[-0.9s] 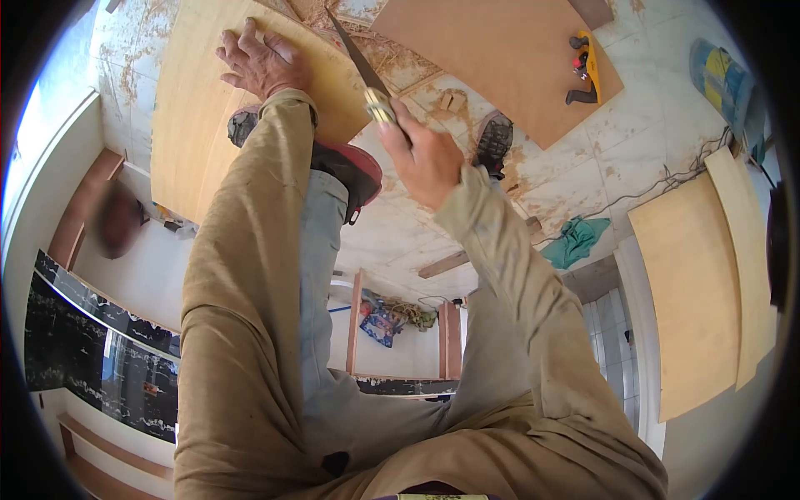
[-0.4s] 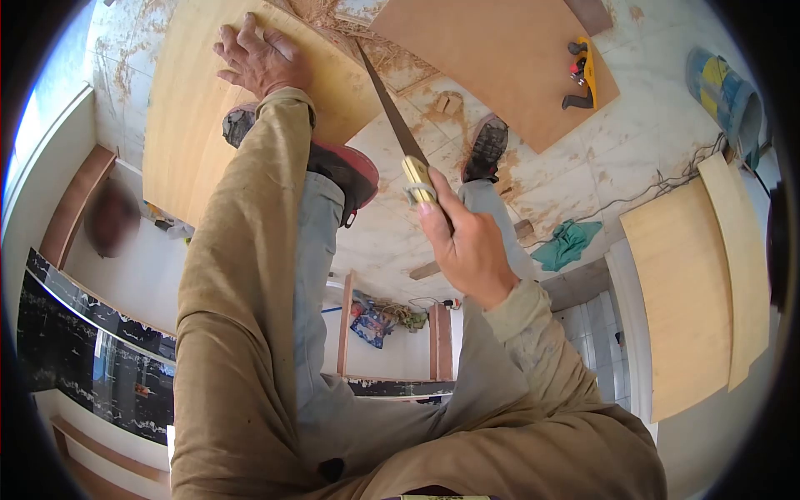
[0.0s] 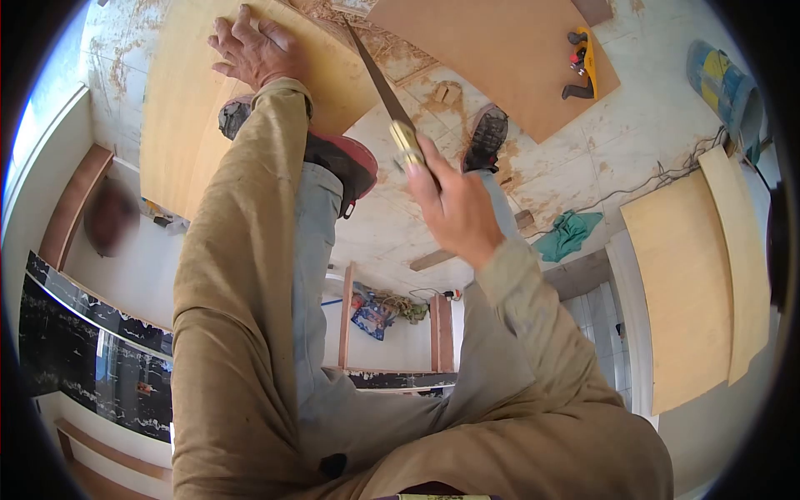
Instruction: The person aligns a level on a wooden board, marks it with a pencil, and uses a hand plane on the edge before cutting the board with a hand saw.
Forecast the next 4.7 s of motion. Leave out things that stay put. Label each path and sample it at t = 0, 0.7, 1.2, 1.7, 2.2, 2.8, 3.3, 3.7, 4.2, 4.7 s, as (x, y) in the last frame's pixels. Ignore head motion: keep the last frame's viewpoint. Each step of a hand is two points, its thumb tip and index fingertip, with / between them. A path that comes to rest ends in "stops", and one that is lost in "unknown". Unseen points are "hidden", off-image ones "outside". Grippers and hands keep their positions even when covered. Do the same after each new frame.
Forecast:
hand saw with yellow handle: (392, 107) (407, 136) (401, 135) (382, 91) (361, 59) (383, 86) (370, 68) (386, 91) (418, 140) (421, 151)
right hand: (413, 168)/(419, 141) (413, 187)/(426, 149) (438, 207)/(442, 167) (404, 149)/(414, 126) (376, 103)/(389, 86) (398, 133)/(409, 110) (385, 116)/(395, 97) (401, 150)/(413, 124) (439, 203)/(443, 163) (444, 219)/(450, 180)

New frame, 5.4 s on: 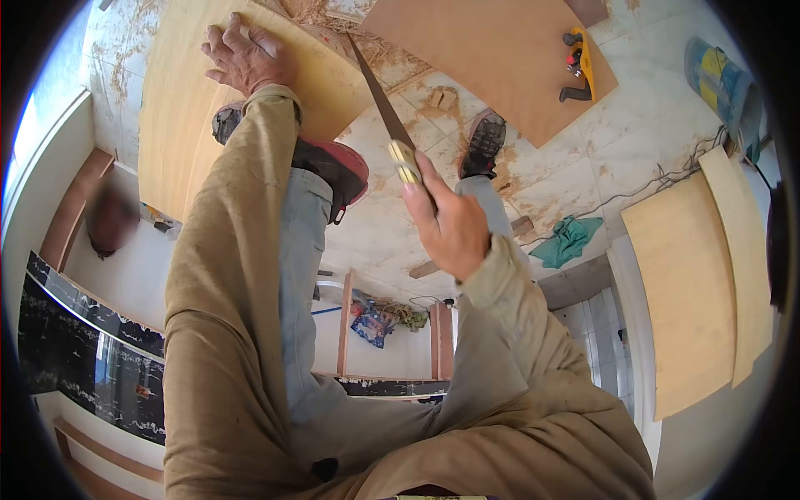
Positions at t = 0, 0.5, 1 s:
hand saw with yellow handle: (392, 124) (385, 106) (391, 104)
right hand: (410, 189)/(418, 160) (399, 163)/(412, 135) (406, 164)/(416, 134)

